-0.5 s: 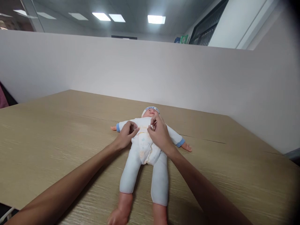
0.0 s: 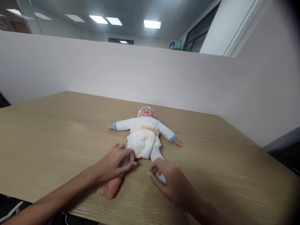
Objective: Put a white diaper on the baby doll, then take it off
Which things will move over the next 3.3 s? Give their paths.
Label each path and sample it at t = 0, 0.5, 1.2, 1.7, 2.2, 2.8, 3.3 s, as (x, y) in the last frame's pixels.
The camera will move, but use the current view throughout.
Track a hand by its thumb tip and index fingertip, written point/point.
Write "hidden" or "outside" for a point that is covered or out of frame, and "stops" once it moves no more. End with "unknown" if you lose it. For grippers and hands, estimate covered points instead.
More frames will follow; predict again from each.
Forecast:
left hand: (137, 163)/(133, 163) (139, 152)/(131, 155) (137, 151)/(131, 147) (136, 151)/(128, 143) (138, 149)/(138, 147) (134, 141)/(133, 145) (130, 145)/(126, 136)
right hand: (151, 173)/(151, 174) (145, 157)/(145, 158) (147, 153)/(154, 148) (148, 154)/(150, 151) (146, 153)/(147, 154) (147, 149)/(148, 152) (154, 163)/(155, 150)

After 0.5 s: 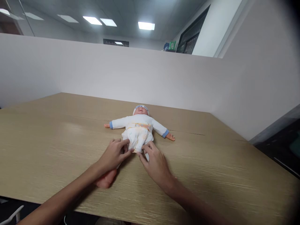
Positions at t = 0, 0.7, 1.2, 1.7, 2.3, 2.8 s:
left hand: (134, 148)/(126, 152) (132, 147)/(127, 144) (131, 148)/(124, 141) (132, 145)/(133, 144) (129, 138)/(129, 142) (125, 142)/(122, 134)
right hand: (140, 153)/(140, 154) (142, 149)/(148, 144) (143, 150)/(145, 147) (141, 149)/(142, 149) (141, 145)/(142, 148) (148, 157)/(149, 146)

